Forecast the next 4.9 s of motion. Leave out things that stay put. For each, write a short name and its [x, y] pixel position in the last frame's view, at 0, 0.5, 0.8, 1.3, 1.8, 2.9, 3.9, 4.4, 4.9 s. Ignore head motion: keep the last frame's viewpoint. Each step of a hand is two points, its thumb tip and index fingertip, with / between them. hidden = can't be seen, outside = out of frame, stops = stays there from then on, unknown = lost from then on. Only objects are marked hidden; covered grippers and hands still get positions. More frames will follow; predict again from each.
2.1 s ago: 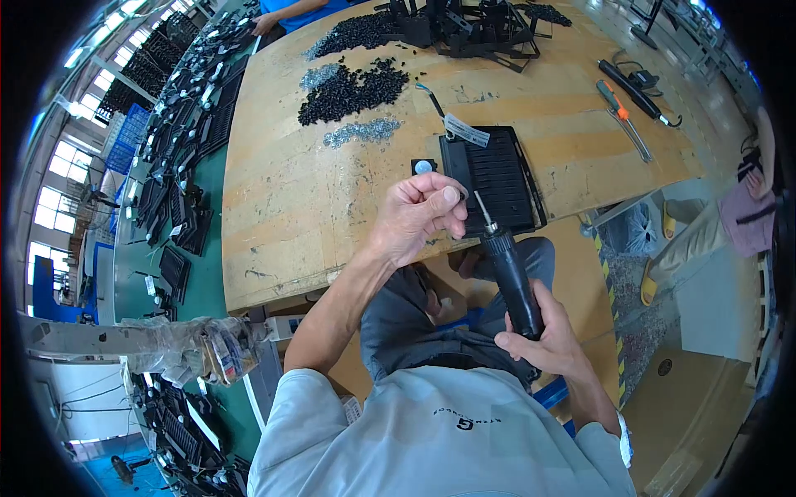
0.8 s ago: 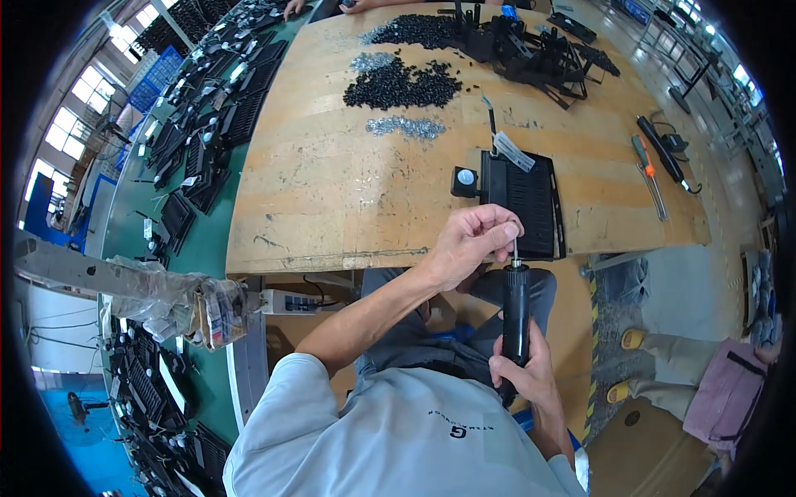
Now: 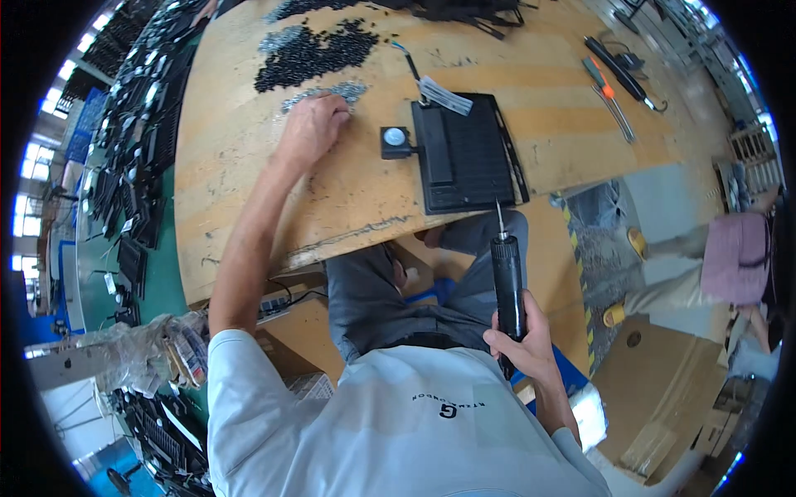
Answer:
black electric screwdriver: [507, 288] [503, 304] [501, 300] [498, 292] [485, 287] [522, 276] [517, 272] [516, 278] [518, 283]
small black screw: [498, 203] [484, 226] [480, 223] hidden hidden hidden [491, 206] [489, 205] hidden
left hand: [344, 115]/[342, 110] [447, 181]/[450, 176] [458, 201]/[462, 194] [475, 201]/[477, 198] [461, 207]/[467, 202] [505, 204]/[508, 200] [497, 161]/[530, 154] stops
right hand: [483, 332]/[499, 304] [487, 346]/[497, 316] [484, 343]/[494, 313] [478, 337]/[489, 312] [468, 329]/[476, 304] [506, 314]/[516, 298] [506, 313]/[512, 285] [505, 319]/[511, 290] [506, 328]/[507, 300]

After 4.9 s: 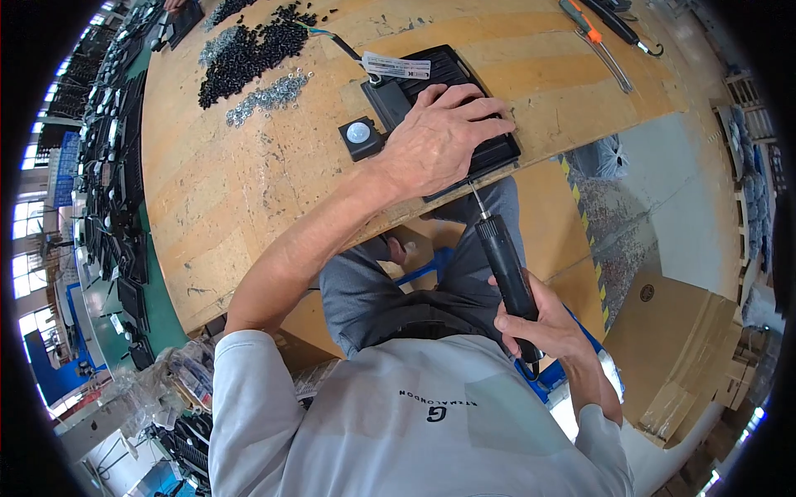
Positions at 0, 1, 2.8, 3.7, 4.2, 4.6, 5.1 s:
black electric screwdriver: [506, 268] [551, 270] [372, 227] [419, 284] [405, 280] [416, 270] [422, 272]
black floodlight with sensor: [442, 122] [438, 129] outside hidden hidden hidden hidden
black floodlight with sensor: hidden hidden hidden [104, 265] [104, 265] [113, 243] [109, 260]
left hand: [465, 134]/[506, 125] [478, 208]/[501, 143] outside [204, 317]/[186, 310] [143, 243]/[137, 238] [149, 205]/[150, 208] [138, 243]/[134, 239]
right hand: [495, 323]/[497, 286] [532, 308]/[555, 264] [441, 237]/[413, 222] [439, 315]/[435, 291] [423, 308]/[420, 286] [434, 298]/[420, 274] [422, 292]/[406, 257]

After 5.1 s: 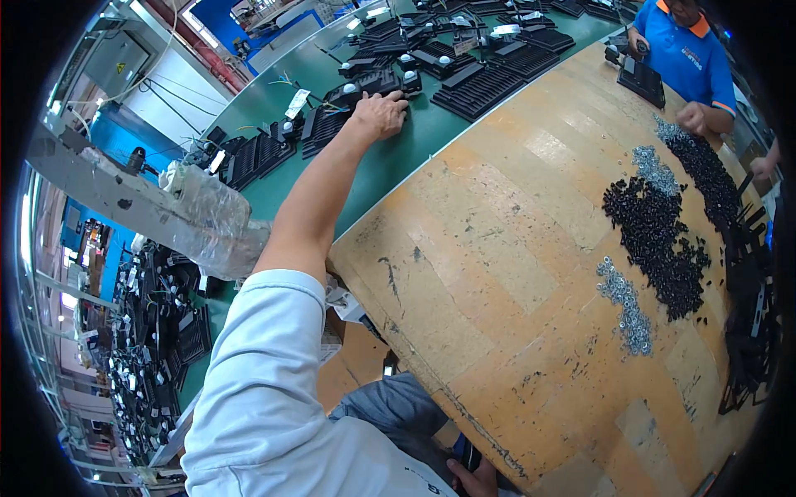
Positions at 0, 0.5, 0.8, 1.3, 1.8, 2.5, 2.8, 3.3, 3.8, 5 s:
black electric screwdriver: [468, 455] [472, 450] [475, 447] [478, 443] [475, 447] [469, 454] [461, 456] [464, 474] outside outside
black floodlight with sensor: [373, 89] [341, 93] [279, 132] [266, 142] [266, 142] [266, 142] [266, 142] hidden hidden hidden
black floodlight with sensor: [476, 91] [476, 91] [476, 91] [480, 87] [458, 96] [434, 114] [418, 106] [709, 325] [615, 455] [613, 446]
left hand: [402, 115]/[403, 106] [358, 121]/[362, 116] [283, 171]/[275, 166] [473, 103]/[462, 96] [476, 122]/[468, 108] [458, 89]/[445, 83] [427, 66]/[422, 67] [759, 306]/[750, 279] [601, 481]/[615, 472] [713, 446]/[705, 433]
right hand: [450, 461]/[478, 434] [453, 446]/[474, 418] [453, 438]/[470, 409] [453, 448]/[473, 422] [447, 465]/[474, 445] [442, 466]/[474, 451] [431, 466]/[462, 454] [428, 486]/[455, 479] outside outside

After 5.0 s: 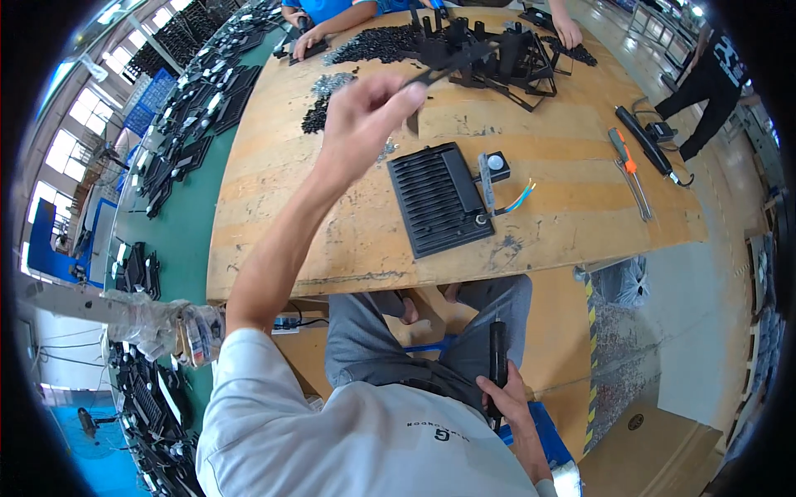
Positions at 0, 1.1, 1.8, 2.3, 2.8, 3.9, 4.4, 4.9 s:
black electric screwdriver: [498, 357] hidden [479, 357] [482, 356] [479, 355] [475, 359] [472, 364] [450, 342]
black floodlight with sensor: [439, 199] [439, 199] [439, 199] [440, 195] [442, 215] stops
black U-shaped metal bracket: [442, 71] [398, 154] [395, 205] [393, 200] [391, 195] [398, 214] stops
small black screw: hidden hidden hidden hidden hidden hidden [348, 149] [405, 255]
left hand: [426, 96]/[424, 105] [380, 211]/[375, 216] [400, 239]/[389, 247] [455, 247]/[456, 187] [437, 283]/[468, 248] [391, 120]/[395, 117] [348, 156]/[357, 150] [395, 255]/[406, 246]

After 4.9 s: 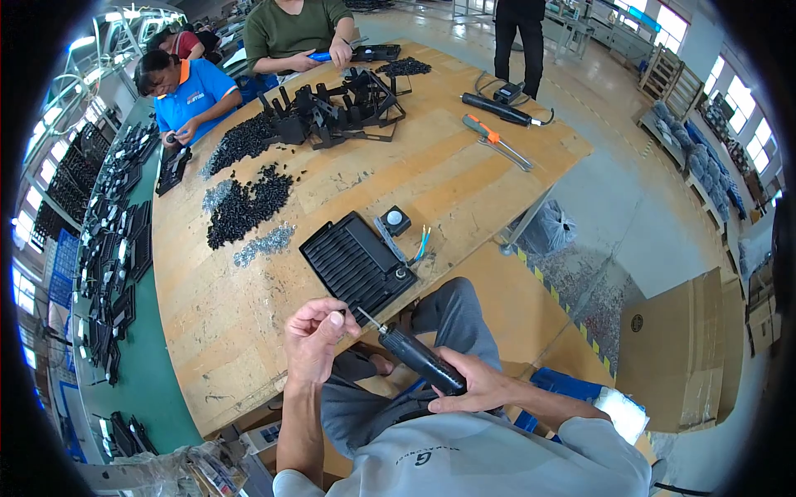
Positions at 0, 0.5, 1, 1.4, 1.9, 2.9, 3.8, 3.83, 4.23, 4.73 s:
black electric screwdriver: [423, 362] [416, 362] [413, 366] [419, 366] [416, 373] [433, 371] [447, 358] [447, 359] [446, 356] [439, 348]
small black screw: [343, 312] [350, 312] [348, 318] [357, 322] [351, 335] [377, 315] [400, 301] [400, 301] [399, 300] [397, 292]
left hand: [336, 315]/[341, 305] [340, 310]/[344, 305] [342, 318]/[345, 312] [348, 323]/[354, 315] [351, 338]/[354, 336] [373, 321]/[389, 317] [369, 318]/[371, 307] stops
right hand: [431, 411]/[420, 365] [426, 410]/[418, 361] [425, 412]/[416, 367] [428, 412]/[429, 380] [428, 420]/[424, 385] [435, 415]/[434, 375] [446, 397]/[452, 372] [446, 397]/[452, 372] [445, 396]/[449, 370] [435, 389]/[441, 364]

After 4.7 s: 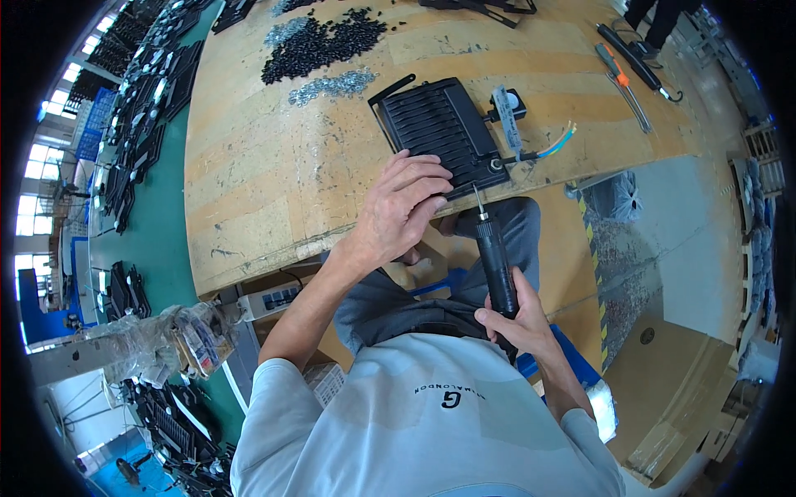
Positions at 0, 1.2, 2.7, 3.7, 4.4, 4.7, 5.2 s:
black electric screwdriver: [496, 267] [501, 269] [489, 275] [489, 269] [480, 272] stops
small black screw: [475, 186] hidden [466, 199] [462, 184] [453, 185] stops
left hand: [435, 201]/[444, 189] [301, 100]/[301, 94] [284, 103]/[288, 102] [456, 175]/[453, 171] [447, 180]/[449, 178] [450, 197]/[456, 184] [443, 198]/[449, 184]

